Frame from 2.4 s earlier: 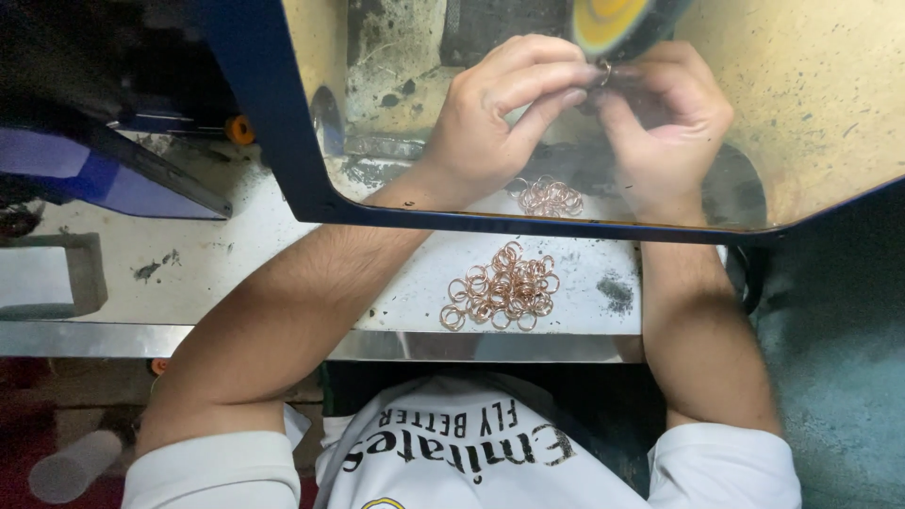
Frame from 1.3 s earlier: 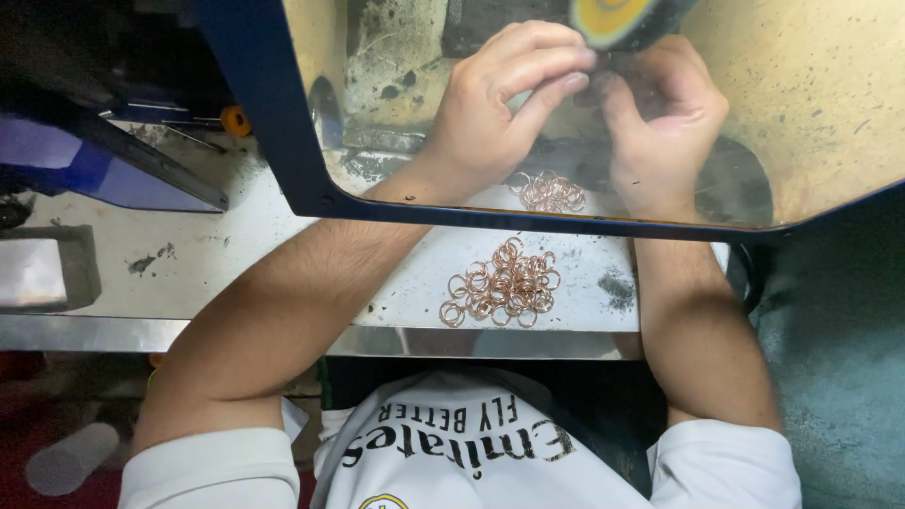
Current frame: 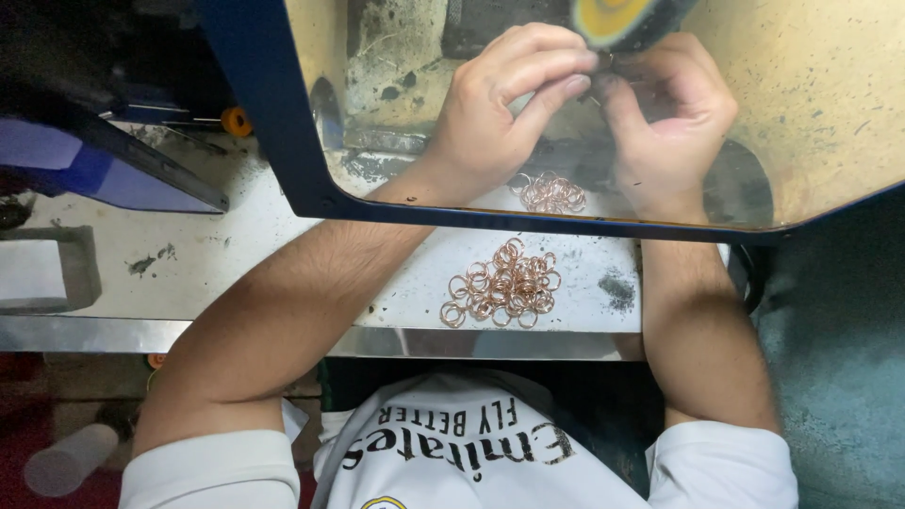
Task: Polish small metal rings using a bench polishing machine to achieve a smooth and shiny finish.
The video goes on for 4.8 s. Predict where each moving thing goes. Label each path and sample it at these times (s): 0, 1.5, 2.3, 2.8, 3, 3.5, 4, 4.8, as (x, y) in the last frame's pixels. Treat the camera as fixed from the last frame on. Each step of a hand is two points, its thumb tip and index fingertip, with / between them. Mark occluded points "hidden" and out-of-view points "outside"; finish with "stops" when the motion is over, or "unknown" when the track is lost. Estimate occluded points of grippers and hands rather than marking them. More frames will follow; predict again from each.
small copper ring: (605, 61) (597, 85) (591, 55) (594, 73) (594, 129) hidden hidden hidden
small copper ring: (452, 314) (452, 314) (452, 314) (452, 314) (452, 314) (452, 314) (475, 254) (558, 56)
left hand: (583, 75)/(598, 62) (587, 84)/(590, 56) (581, 62)/(584, 54) (583, 67)/(575, 22) (585, 81)/(576, 37) (534, 104)/(528, 80) (495, 113)/(492, 101) (548, 74)/(544, 54)
right hand: (603, 67)/(612, 66) (599, 90)/(607, 89) (592, 60)/(595, 66) (598, 76)/(604, 71) (602, 125)/(606, 119) (643, 182)/(643, 174) (472, 248)/(474, 252) (560, 44)/(549, 45)

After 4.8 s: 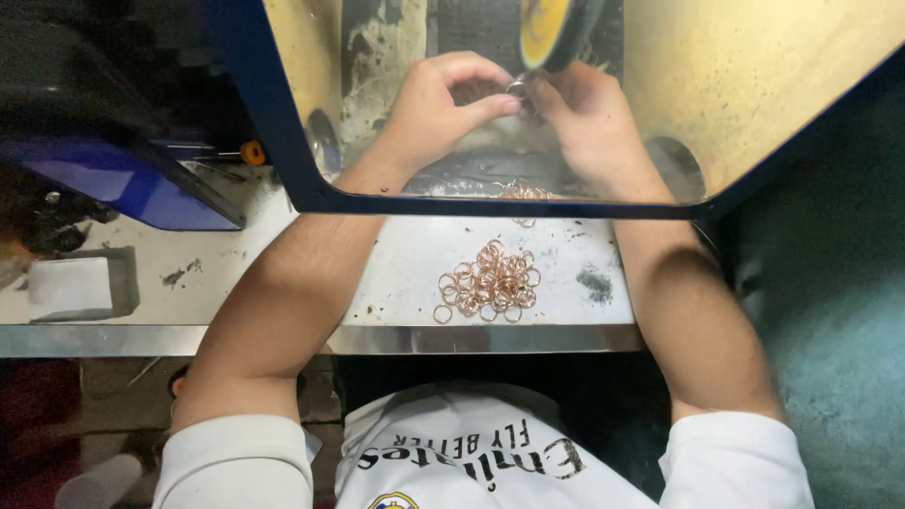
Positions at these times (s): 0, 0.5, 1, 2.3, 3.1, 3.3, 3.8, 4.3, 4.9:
small copper ring: (518, 91) (492, 79) (496, 74) (491, 73) (503, 86) (519, 100) (528, 102) (527, 102) (534, 80)
left hand: (520, 107)/(515, 92) (506, 97)/(489, 93) (505, 87)/(489, 86) (500, 84)/(489, 77) (513, 91)/(500, 95) (527, 99)/(512, 103) (533, 116)/(532, 102) (536, 119)/(525, 106) (534, 93)/(535, 90)
right hand: (526, 83)/(520, 85) (516, 122)/(512, 94) (511, 120)/(518, 100) (491, 149)/(496, 108) (514, 124)/(520, 88) (536, 114)/(543, 89) (540, 118)/(538, 93) (538, 110)/(546, 103) (546, 90)/(546, 88)

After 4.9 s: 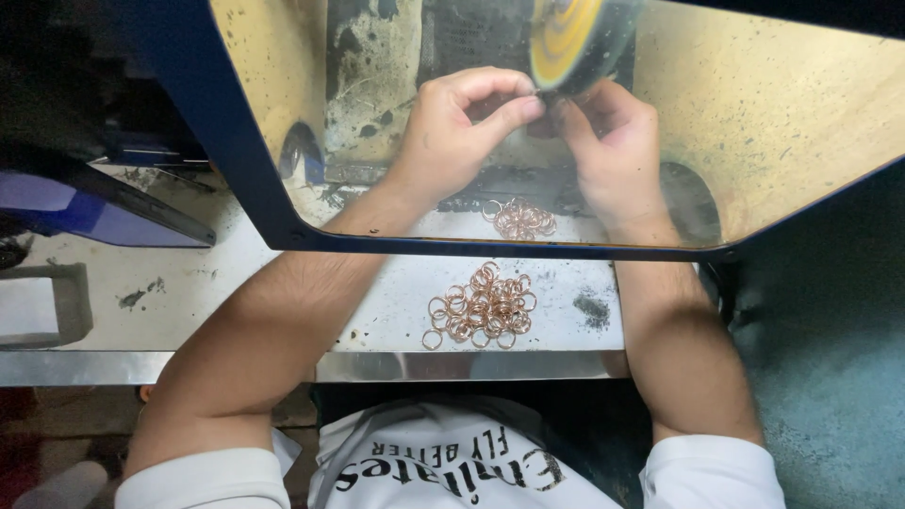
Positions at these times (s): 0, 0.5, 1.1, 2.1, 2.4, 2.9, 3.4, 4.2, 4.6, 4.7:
small copper ring: (544, 96) (543, 91) (538, 90) (546, 101) (546, 94) (548, 101) (541, 86) (542, 88) (553, 126) (552, 127)
left hand: (540, 105)/(541, 101) (541, 96)/(547, 105) (533, 92)/(526, 94) (539, 106)/(535, 108) (540, 95)/(537, 94) (537, 102)/(535, 102) (534, 90)/(532, 88) (534, 90)/(533, 88) (538, 126)/(540, 117) (538, 128)/(540, 116)
right hand: (552, 100)/(551, 97) (551, 94)/(547, 89) (544, 92)/(533, 84) (546, 107)/(547, 101) (551, 105)/(550, 107) (545, 110)/(549, 104) (551, 96)/(544, 83) (547, 95)/(543, 94) (555, 124)/(558, 116) (555, 126)/(557, 117)

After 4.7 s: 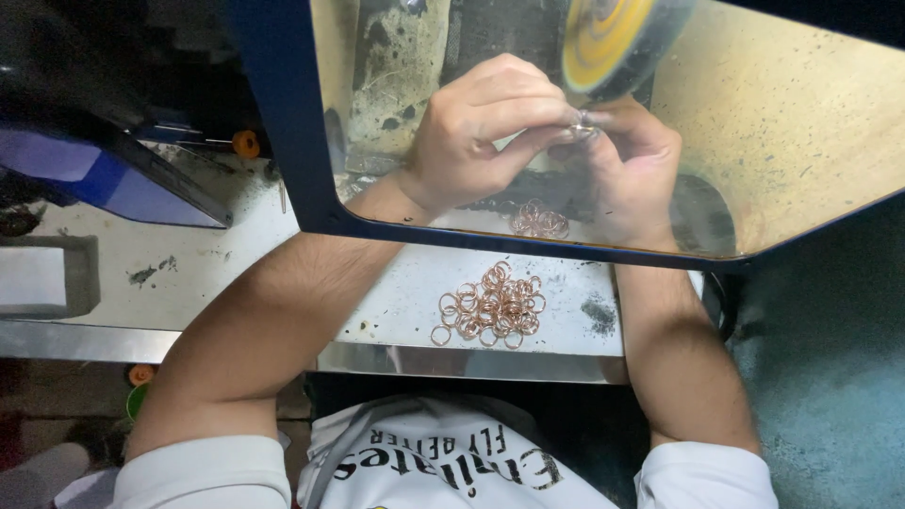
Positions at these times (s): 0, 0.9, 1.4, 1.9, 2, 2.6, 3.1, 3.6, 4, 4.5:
small copper ring: (583, 130) (568, 104) (583, 100) (586, 99) (583, 95) (590, 99) stops
left hand: (574, 130)/(577, 118) (567, 108)/(570, 105) (577, 116)/(580, 100) (581, 116)/(578, 102) (581, 114)/(578, 102) (579, 115)/(581, 102) stops
right hand: (582, 130)/(583, 122) (566, 121)/(575, 115) (585, 111)/(584, 102) (587, 106)/(589, 104) (587, 104)/(586, 99) (586, 108)/(593, 109) (583, 116)/(591, 107) (589, 108)/(593, 105) (586, 119)/(593, 106) (590, 108)/(594, 111)

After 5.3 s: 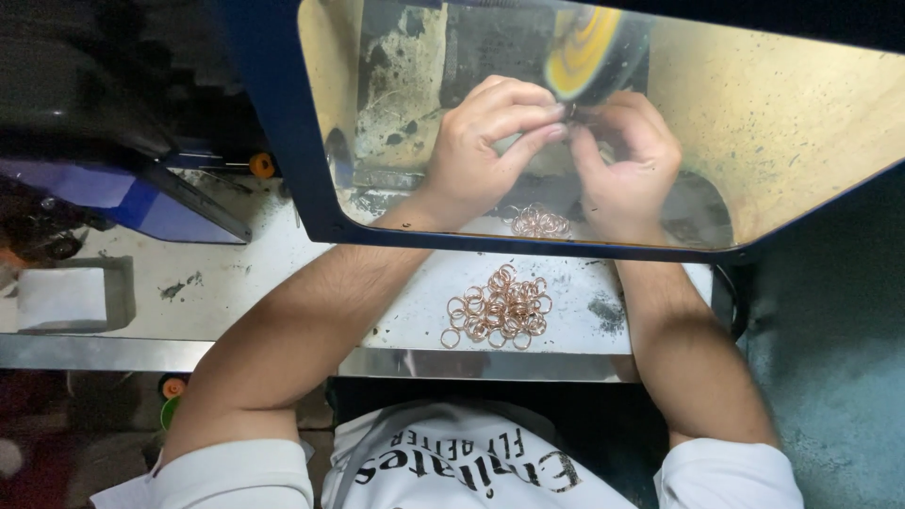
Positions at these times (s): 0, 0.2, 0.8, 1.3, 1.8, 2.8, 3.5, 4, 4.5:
small copper ring: (571, 113) (571, 111) (573, 106) (576, 114) (575, 114) (579, 111) (539, 219) hidden hidden
small copper ring: hidden hidden hidden hidden hidden hidden hidden (503, 263) (562, 170)
right hand: (574, 118)/(580, 119) (575, 116)/(579, 117) (577, 114)/(579, 113) (577, 120)/(578, 116) (574, 121)/(579, 113) (578, 119)/(581, 116) (551, 226)/(555, 221) (515, 262)/(535, 248) (570, 166)/(567, 160)

